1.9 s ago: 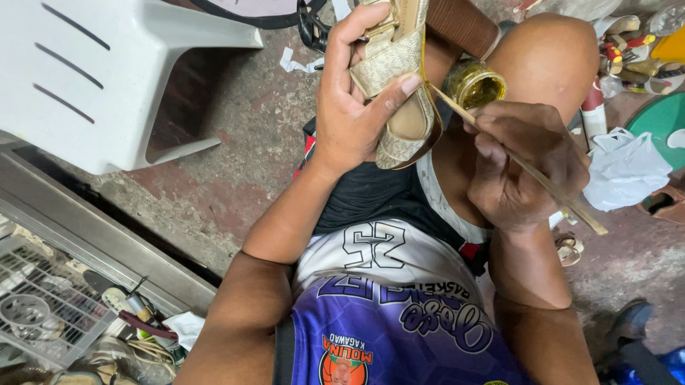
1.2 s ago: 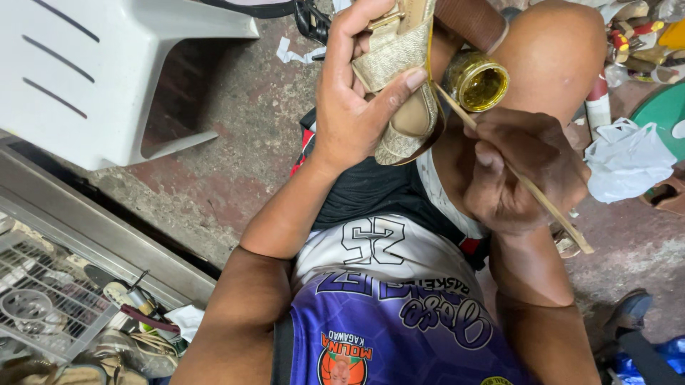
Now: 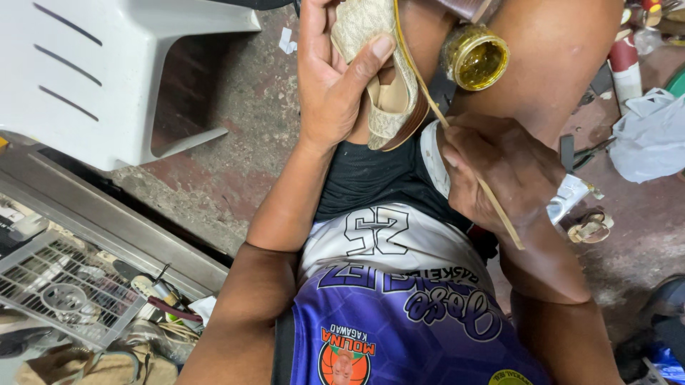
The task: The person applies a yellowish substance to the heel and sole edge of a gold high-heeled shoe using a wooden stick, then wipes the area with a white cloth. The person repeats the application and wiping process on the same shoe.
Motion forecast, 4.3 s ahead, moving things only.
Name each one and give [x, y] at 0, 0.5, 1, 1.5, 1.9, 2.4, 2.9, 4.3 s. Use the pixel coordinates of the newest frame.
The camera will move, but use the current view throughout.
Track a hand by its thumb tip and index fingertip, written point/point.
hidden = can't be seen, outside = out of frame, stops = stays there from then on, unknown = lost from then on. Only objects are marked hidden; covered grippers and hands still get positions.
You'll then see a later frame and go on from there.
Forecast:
gold high-heeled shoe: [387, 45] [378, 46] [371, 42] [376, 37] [377, 38] [388, 36] [401, 48] [392, 27]
wooden stick: [473, 171] [570, 213] [526, 87] [511, 153] [485, 164] [489, 152] [507, 146] outside
left hand: [384, 39]/outside [373, 37]/outside [365, 45]/outside [382, 56]/outside [388, 47]/outside [400, 54]/outside [412, 72]/[368, 3] [374, 47]/outside
right hand: [443, 132]/[453, 124] [515, 191]/[519, 171] [497, 76]/[503, 75] [482, 121]/[494, 106] [458, 122]/[463, 114] [464, 111]/[465, 109] [467, 100]/[477, 94] outside

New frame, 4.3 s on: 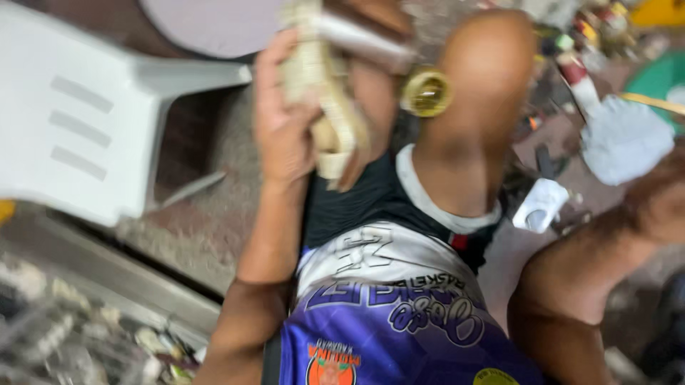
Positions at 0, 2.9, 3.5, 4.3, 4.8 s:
gold high-heeled shoe: [330, 80] outside outside [324, 24] [357, 38]
white wiping cloth: hidden hidden hidden [417, 101] [401, 40]
left hand: [315, 98]/[289, 41] outside [269, 9]/outside [330, 35]/outside [367, 49]/outside
right hand: [684, 131]/[658, 122] [368, 3]/outside [309, 85]/[308, 67] [411, 113]/[404, 85] [405, 58]/[411, 13]

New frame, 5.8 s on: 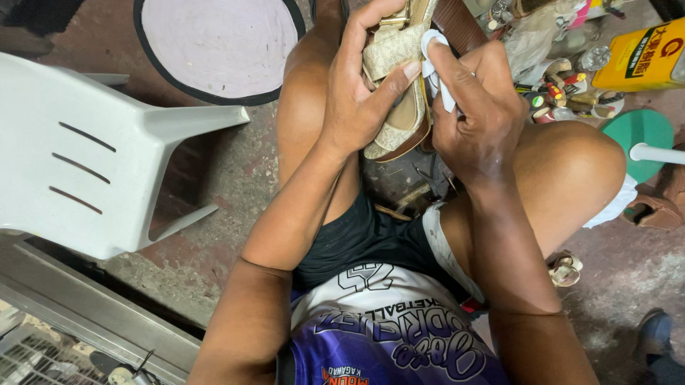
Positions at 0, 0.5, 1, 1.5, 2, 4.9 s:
gold high-heeled shoe: [405, 62] [393, 61] [400, 64] [392, 78] [395, 79] [400, 104]
white wiping cloth: [437, 66] [437, 81] [449, 73] [448, 90] [445, 113] [441, 99]
left hand: [415, 70]/[396, 15] [403, 69]/[390, 20] [414, 72]/[409, 30] [409, 73]/[404, 49] [410, 69]/[398, 44] [407, 71]/[386, 77]
right hand: [447, 82]/[436, 48] [454, 98]/[435, 68] [467, 102]/[441, 59] [462, 116]/[423, 90] [445, 120]/[425, 105] [428, 114]/[437, 113]

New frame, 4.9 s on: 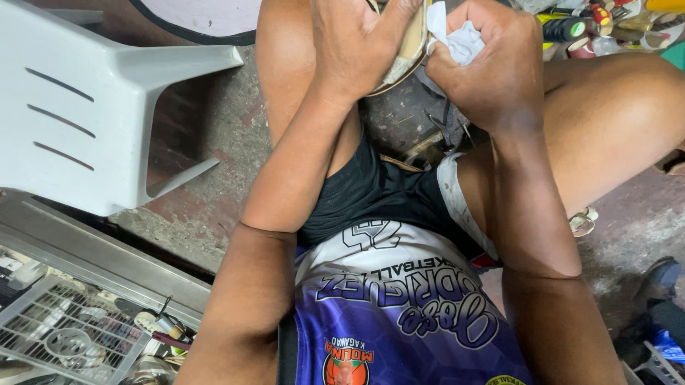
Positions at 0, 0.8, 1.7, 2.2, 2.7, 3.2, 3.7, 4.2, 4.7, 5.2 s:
gold high-heeled shoe: [405, 37] outside outside outside [406, 26] [412, 10] outside outside outside outside
wooden stick: hidden hidden hidden hidden hidden hidden hidden [485, 144] [541, 147] [659, 153]
white wiping cloth: [455, 37] [405, 147] [392, 125] stops
left hand: outside/[388, 1] outside outside outside outside outside outside outside outside outside
right hand: [440, 49]/[451, 47] [409, 169]/[395, 151] [452, 21]/outside outside/[469, 4] [600, 85]/[585, 86] [477, 137]/[478, 135] [502, 120]/[504, 117] [489, 139]/[493, 134] [496, 136]/[495, 133] outside/[654, 138]

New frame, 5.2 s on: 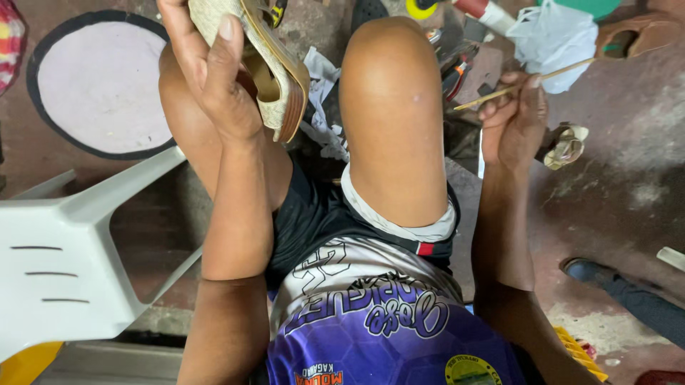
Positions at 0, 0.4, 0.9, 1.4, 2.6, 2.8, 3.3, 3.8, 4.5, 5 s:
gold high-heeled shoe: [252, 48] [285, 48] [283, 48] [281, 50] [280, 51] [281, 51] [282, 51] [284, 55] [198, 94] [106, 122]
wooden stick: [524, 83] [489, 167] [438, 82] [423, 94] [369, 138] [372, 142] [381, 148] [378, 157] [445, 80] hidden
left hand: [235, 38]/outside [278, 48]/[248, 10] [284, 52]/[250, 5] [286, 55]/[248, 8] [282, 49]/[247, 12] [285, 48]/[249, 13] [281, 46]/[255, 16] [288, 47]/[260, 20] [133, 80]/[152, 85] [45, 118]/[31, 94]
right hand: [545, 72]/[513, 73] [463, 155]/[470, 117] [429, 80]/[423, 72] [403, 96]/[410, 71] [347, 115]/[346, 107] [354, 123]/[354, 116] [359, 123]/[359, 115] [357, 132]/[356, 125] [435, 89]/[422, 44] unknown

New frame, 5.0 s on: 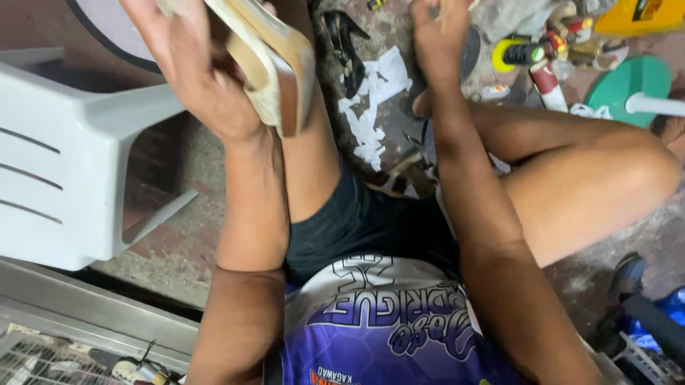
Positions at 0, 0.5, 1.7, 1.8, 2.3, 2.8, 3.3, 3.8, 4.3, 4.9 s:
gold high-heeled shoe: [262, 53] outside [273, 127] [284, 126] [301, 119] [316, 121] [318, 125] [317, 129] [331, 123] [336, 130]
wooden stick: hidden hidden [457, 134] [443, 130] [582, 212] [480, 172] [458, 147] [520, 141] [520, 248] [446, 222]
glass jar of yellow glue: hidden outside [423, 121] [410, 119] [417, 111] stops
left hand: [201, 15]/outside outside [258, 136]/[220, 83] [268, 136]/[230, 84] [285, 132]/[251, 77] [301, 130]/[265, 69] [302, 129]/[274, 78] [308, 134]/[270, 81] [338, 128]/[285, 87] [345, 130]/[295, 93]

